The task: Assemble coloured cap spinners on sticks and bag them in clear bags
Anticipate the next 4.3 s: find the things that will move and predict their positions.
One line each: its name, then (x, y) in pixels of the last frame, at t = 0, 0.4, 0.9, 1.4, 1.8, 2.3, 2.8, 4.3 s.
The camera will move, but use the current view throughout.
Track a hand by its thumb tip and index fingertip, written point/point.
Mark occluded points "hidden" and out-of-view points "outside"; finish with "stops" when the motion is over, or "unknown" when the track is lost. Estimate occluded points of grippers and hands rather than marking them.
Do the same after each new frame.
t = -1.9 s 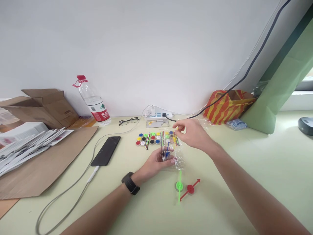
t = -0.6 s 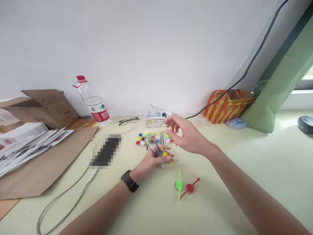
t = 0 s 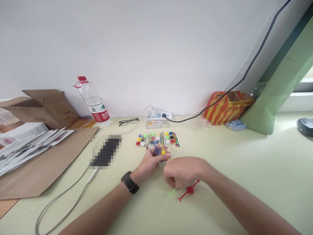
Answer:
clear plastic bag of spinners: (159, 151) (156, 150) (169, 161) (169, 161) (168, 158) (170, 156) (160, 151) (169, 160)
yellow spinner: (163, 152) (166, 156) (170, 161) (170, 161) (170, 161) (171, 160) hidden hidden
green spinner: (174, 191) (167, 168) (172, 140) (175, 148) (172, 160) (174, 156) (167, 151) (171, 162)
red spinner: (190, 190) (190, 190) (190, 190) (190, 190) (190, 190) (190, 190) (180, 198) (176, 138)
left hand: (171, 155)/(167, 149) (172, 161)/(169, 154) (177, 167)/(173, 156) (177, 166)/(173, 156) (176, 164)/(174, 155) (176, 167)/(174, 155) (172, 155)/(168, 149) (178, 166)/(175, 158)
right hand: (182, 185)/(181, 190) (167, 163)/(171, 164) (173, 135)/(176, 137) (173, 140)/(178, 145) (176, 145)/(178, 148) (174, 140)/(172, 141) (194, 200)/(186, 199) (182, 133)/(179, 138)

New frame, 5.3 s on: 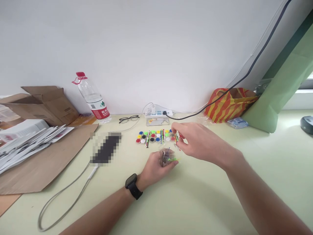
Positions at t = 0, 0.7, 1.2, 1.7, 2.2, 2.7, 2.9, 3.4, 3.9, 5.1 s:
clear plastic bag of spinners: (168, 157) (169, 157) (172, 158) (172, 166) (173, 172) (176, 176) (174, 174) (176, 172) (176, 177) (173, 165)
yellow spinner: hidden hidden hidden (169, 174) (172, 185) (176, 190) (173, 186) (175, 185) (175, 194) (171, 179)
green spinner: (172, 160) (174, 163) (176, 165) (175, 172) (178, 180) (182, 184) (179, 181) (180, 179) (181, 190) (177, 174)
red spinner: (180, 135) (176, 157) (179, 163) (180, 164) (182, 171) (184, 175) (182, 173) (184, 172) (186, 180) (182, 167)
left hand: (178, 162)/(174, 158) (178, 164)/(177, 154) (178, 160)/(178, 156) (174, 153)/(177, 156) (174, 158)/(172, 156) (177, 164)/(174, 156) (173, 155)/(172, 156) (172, 152)/(172, 154) (173, 154)/(172, 156) (163, 144)/(166, 142)
right hand: (184, 139)/(186, 139) (183, 125)/(186, 127) (181, 119)/(184, 122) (178, 149)/(177, 154) (177, 148)/(176, 150) (176, 151)/(175, 153) (175, 157)/(173, 151) (176, 160)/(176, 156) (177, 150)/(177, 151) (183, 146)/(179, 147)

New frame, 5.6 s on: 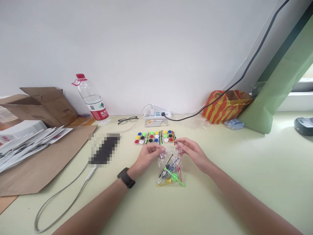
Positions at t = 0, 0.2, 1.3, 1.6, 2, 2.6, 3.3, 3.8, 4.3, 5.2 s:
clear plastic bag of spinners: (171, 168) (172, 170) (175, 170) (174, 163) (176, 159) (174, 166) (173, 180) (172, 178) (172, 176) (172, 175)
yellow spinner: (168, 181) (169, 183) (172, 183) (171, 173) (172, 170) (173, 179) (173, 195) (171, 192) (171, 191) (171, 188)
green spinner: (175, 177) (176, 178) (178, 178) (177, 170) (179, 167) (179, 176) (179, 188) (177, 187) (176, 185) (177, 183)
red spinner: (179, 169) (180, 170) (182, 171) (183, 164) (184, 162) (183, 168) (182, 179) (182, 178) (181, 177) (181, 174)
left hand: (166, 150)/(166, 151) (167, 151)/(167, 153) (167, 153)/(166, 154) (169, 157)/(168, 158) (170, 161)/(168, 157) (164, 148)/(169, 146) (170, 158)/(170, 159) (170, 157)/(170, 159) (169, 155)/(168, 159) (168, 158)/(168, 155)
right hand: (179, 145)/(175, 146) (176, 148)/(175, 154) (177, 149)/(179, 154) (181, 144)/(181, 148) (183, 141)/(184, 146) (179, 147)/(179, 150) (172, 157)/(173, 161) (173, 155)/(174, 160) (176, 155)/(178, 159) (174, 155)/(174, 156)

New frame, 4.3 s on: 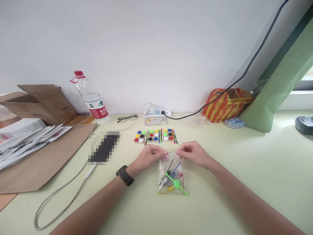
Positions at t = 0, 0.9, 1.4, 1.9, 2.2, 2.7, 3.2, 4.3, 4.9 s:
clear plastic bag of spinners: (172, 174) (171, 173) (169, 170) (170, 172) (171, 173) (171, 171) (168, 167) (169, 166) (169, 162)
yellow spinner: (170, 189) (171, 186) (166, 183) (169, 185) (169, 185) (169, 183) (166, 179) (166, 176) (166, 173)
green spinner: (176, 183) (176, 181) (173, 177) (175, 181) (175, 181) (175, 178) (173, 175) (172, 173) (172, 170)
red spinner: (181, 175) (181, 172) (178, 170) (180, 173) (180, 173) (180, 171) (177, 168) (178, 166) (178, 164)
left hand: (168, 154)/(168, 157) (168, 156)/(168, 153) (165, 150)/(166, 151) (168, 156)/(167, 154) (169, 154)/(169, 156) (168, 154)/(167, 154) (167, 153)/(166, 152) (166, 150)/(165, 152) (165, 147)/(165, 147)
right hand: (176, 153)/(178, 157) (174, 154)/(174, 154) (177, 151)/(173, 152) (172, 154)/(172, 156) (172, 154)/(172, 157) (175, 153)/(172, 152) (176, 150)/(171, 149) (177, 152)/(176, 154) (181, 151)/(175, 148)

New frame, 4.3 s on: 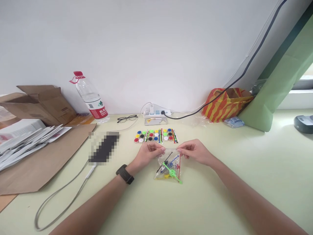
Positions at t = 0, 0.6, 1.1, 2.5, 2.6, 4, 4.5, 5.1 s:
clear plastic bag of spinners: (170, 166) (169, 163) (168, 163) (179, 182) (176, 187) hidden (228, 144) (228, 144)
yellow spinner: (166, 176) (166, 174) (165, 173) (178, 194) (174, 199) hidden (228, 149) (228, 149)
green spinner: (173, 173) (172, 170) (171, 170) (184, 188) (180, 195) hidden (234, 147) (234, 147)
red spinner: (179, 166) (178, 164) (177, 163) (188, 180) (187, 187) hidden (228, 147) (228, 147)
left hand: (166, 150)/(165, 152) (165, 148)/(165, 147) (164, 150)/(164, 150) (173, 165)/(172, 168) (174, 165)/(171, 171) (171, 155)/(170, 159) (167, 153)/(168, 152) (170, 160)/(173, 143)
right hand: (177, 152)/(176, 154) (182, 151)/(175, 148) (180, 151)/(175, 151) (177, 166)/(180, 170) (177, 170)/(180, 173) (218, 138)/(217, 139) (197, 141)/(193, 140) (181, 149)/(176, 143)

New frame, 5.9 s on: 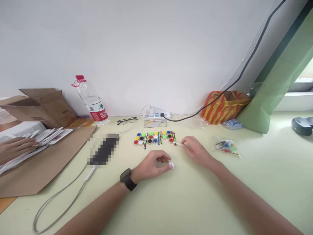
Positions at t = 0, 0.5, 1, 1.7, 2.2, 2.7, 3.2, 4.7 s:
white arrow stick: (179, 144) (172, 162) (171, 161) (172, 163) stops
left hand: (172, 167)/(170, 163) (170, 163)/(168, 168) (169, 164)/(168, 167) (173, 162)/(171, 155) (161, 147)/(160, 146) (162, 152)/(162, 153) stops
right hand: (184, 145)/(183, 147) (173, 159)/(174, 162) (172, 161)/(173, 162) (173, 162)/(174, 163) (182, 141)/(186, 153) (181, 148)/(176, 143) stops

